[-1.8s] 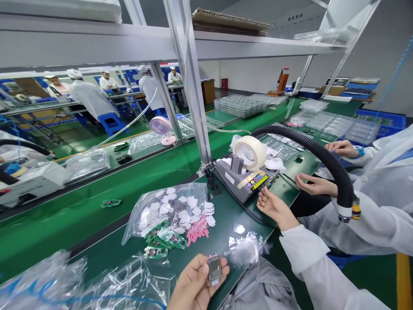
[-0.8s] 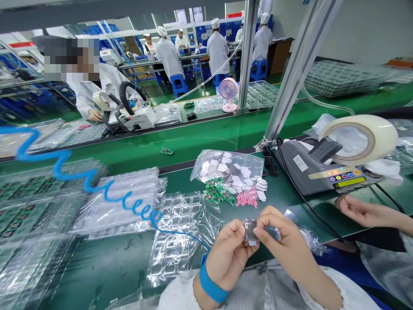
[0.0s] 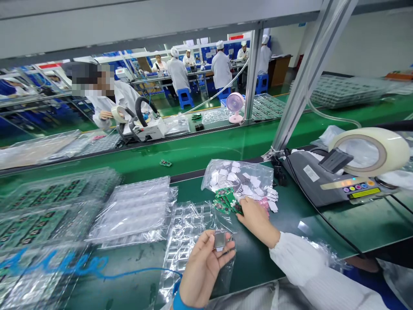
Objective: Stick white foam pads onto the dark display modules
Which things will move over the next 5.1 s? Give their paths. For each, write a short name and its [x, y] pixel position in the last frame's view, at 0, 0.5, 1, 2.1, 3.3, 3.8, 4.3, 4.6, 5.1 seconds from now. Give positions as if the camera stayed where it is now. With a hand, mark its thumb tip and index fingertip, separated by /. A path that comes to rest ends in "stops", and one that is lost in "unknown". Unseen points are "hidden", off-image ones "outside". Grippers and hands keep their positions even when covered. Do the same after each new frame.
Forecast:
display module with white backing: [219, 240] [223, 236] [236, 244] hidden hidden hidden hidden hidden hidden
green circuit board: [237, 208] [256, 250] [267, 227] [258, 267] [227, 184] [219, 175] [210, 164] [203, 156] [203, 156]
left hand: [216, 233]/[217, 236] [225, 237]/[225, 231] [247, 255]/[240, 232] [289, 309]/[269, 260] [228, 179]/[228, 183] [202, 146]/[199, 146] [204, 154]/[202, 152] [214, 225]/[213, 222] [202, 212]/[200, 219]
right hand: [236, 211]/[239, 208] [268, 237]/[255, 222] [275, 238]/[269, 227] [280, 275]/[267, 267] unknown

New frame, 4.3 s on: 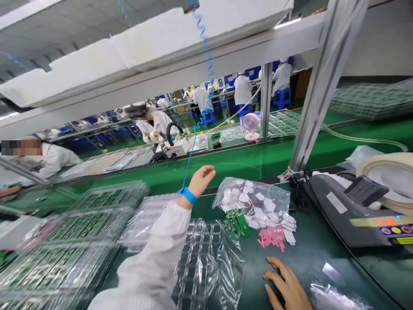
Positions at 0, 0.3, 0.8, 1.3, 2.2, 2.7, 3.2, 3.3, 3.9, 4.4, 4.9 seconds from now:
green circuit board: [209, 190] [202, 183] stops
clear plastic display frame: hidden hidden [202, 226] [232, 235] [320, 260] outside outside outside hidden outside outside
dark display panel: hidden hidden hidden hidden hidden outside outside outside outside outside [310, 303]
left hand: [215, 174]/[214, 171] [221, 247]/[221, 244] [208, 231]/[208, 238] [276, 275]/[276, 257] [319, 245]/[328, 252] outside outside outside unknown
right hand: [269, 288]/[266, 284] [250, 294]/[239, 284] [244, 297]/[231, 281] [285, 294]/[276, 296] [350, 261]/[346, 249] outside unknown

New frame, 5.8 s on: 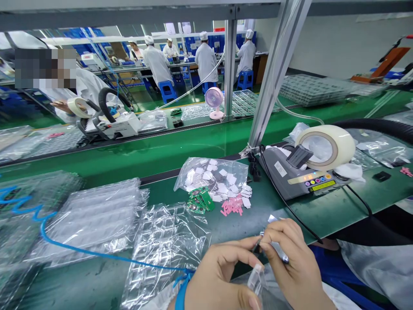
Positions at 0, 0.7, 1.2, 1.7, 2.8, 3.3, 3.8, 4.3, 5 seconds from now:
clear plastic display frame: [256, 280] [240, 254] [240, 262] [242, 287] [276, 309] [251, 269] [249, 265] [237, 257] [239, 251]
dark display panel: [257, 246] [256, 242] [257, 241] [265, 259] [271, 262] [263, 246] [259, 244] [261, 226] [239, 248]
left hand: outside/[262, 270] [230, 246]/[248, 247] [231, 259]/[251, 255] [228, 275]/[259, 275] outside/[290, 299] [241, 262]/[259, 259] [238, 259]/[257, 260] [231, 251]/[243, 242] [245, 258]/[233, 249]
right hand: [266, 240]/[264, 249] [270, 235]/[269, 224] [261, 254]/[256, 234] [286, 284]/[271, 244] [276, 248]/[280, 263] [288, 258]/[288, 269] [266, 254]/[262, 224] [269, 232]/[264, 222] [247, 259]/[257, 250]

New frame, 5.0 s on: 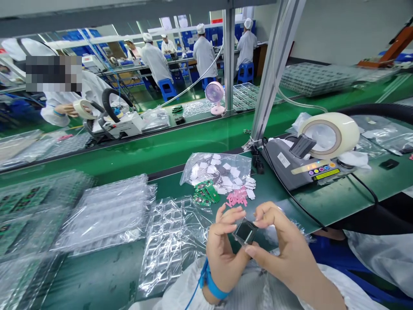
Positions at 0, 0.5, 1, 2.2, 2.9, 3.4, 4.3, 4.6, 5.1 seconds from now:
clear plastic display frame: [244, 233] [227, 216] [227, 230] [240, 244] [199, 239] [212, 238] [241, 240] [246, 240] [244, 235]
dark display panel: [244, 231] [227, 216] [227, 230] [240, 244] [199, 239] [213, 239] [241, 240] [246, 240] [244, 235]
pink connector strip: hidden hidden [246, 204] [238, 233] [197, 231] [210, 229] [238, 229] [242, 229] [240, 223]
white foam pad: hidden hidden hidden hidden [250, 193] [245, 183] [252, 227] stops
left hand: [250, 240]/[238, 231] [229, 218]/[226, 213] [221, 226]/[233, 217] [236, 234]/[250, 245] [192, 234]/[206, 228] [205, 231]/[218, 229] [232, 236]/[244, 232] [237, 235]/[248, 231] [236, 230]/[245, 227]
right hand: [251, 240]/[261, 232] [250, 219]/[254, 214] [243, 205]/[246, 204] [246, 228]/[246, 239] [243, 185]/[246, 182] [242, 179]/[245, 176] [254, 222]/[245, 218] [255, 221]/[245, 213] [258, 219]/[252, 225]

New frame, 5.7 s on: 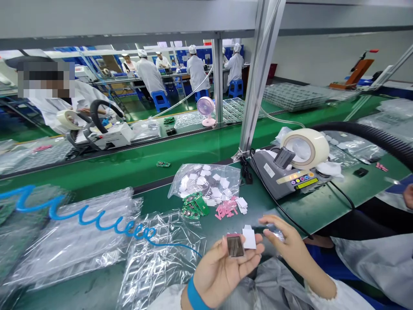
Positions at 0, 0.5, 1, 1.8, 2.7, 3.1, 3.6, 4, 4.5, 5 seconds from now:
clear plastic display frame: [235, 246] [233, 250] [230, 248] [231, 258] hidden hidden hidden hidden [257, 252] [246, 248]
dark display panel: [235, 246] [233, 250] [230, 248] [231, 259] hidden hidden hidden hidden [257, 251] [246, 247]
white foam pad: [249, 238] [251, 241] [249, 238] [235, 250] [234, 266] [235, 255] [237, 276] [257, 280] [258, 262] [246, 260]
left hand: [228, 239]/[246, 241] [225, 239]/[245, 240] [222, 235]/[241, 235] [225, 237]/[246, 261] [226, 256]/[247, 262] [227, 248]/[240, 259] [229, 258]/[249, 266] [257, 270]/[262, 259] [258, 248]/[250, 255] [241, 240]/[240, 251]
right hand: [265, 230]/[259, 224] [251, 221]/[247, 225] [257, 237]/[243, 227] [243, 258]/[234, 261] [236, 281]/[240, 289] [236, 269]/[236, 272] [243, 286]/[235, 274] [271, 291]/[251, 264] [308, 191]/[297, 195] [263, 249]/[267, 257]

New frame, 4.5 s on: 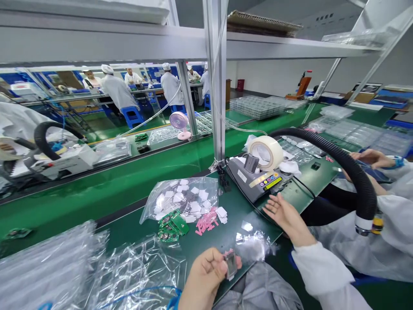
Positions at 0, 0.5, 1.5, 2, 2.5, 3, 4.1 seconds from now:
clear plastic display frame: [230, 264] [219, 263] [160, 282] hidden hidden hidden hidden
dark display panel: [230, 263] [219, 262] [160, 282] hidden hidden hidden hidden
white foam pad: [232, 275] [219, 276] [172, 280] [149, 281] hidden hidden hidden
green circuit board: hidden hidden [184, 230] [174, 226] [180, 288] [179, 301] [173, 213]
left hand: [230, 260]/[224, 270] [213, 256]/[214, 268] [158, 278]/[159, 289] [156, 286]/[153, 278] [193, 299]/[165, 246] outside/[165, 254] [175, 203]/[175, 195]
right hand: [275, 192]/[268, 197] [232, 260]/[239, 267] [187, 228]/[190, 233] [172, 235]/[173, 222] [200, 286]/[192, 283] [208, 298]/[184, 303] [206, 258]/[197, 237]

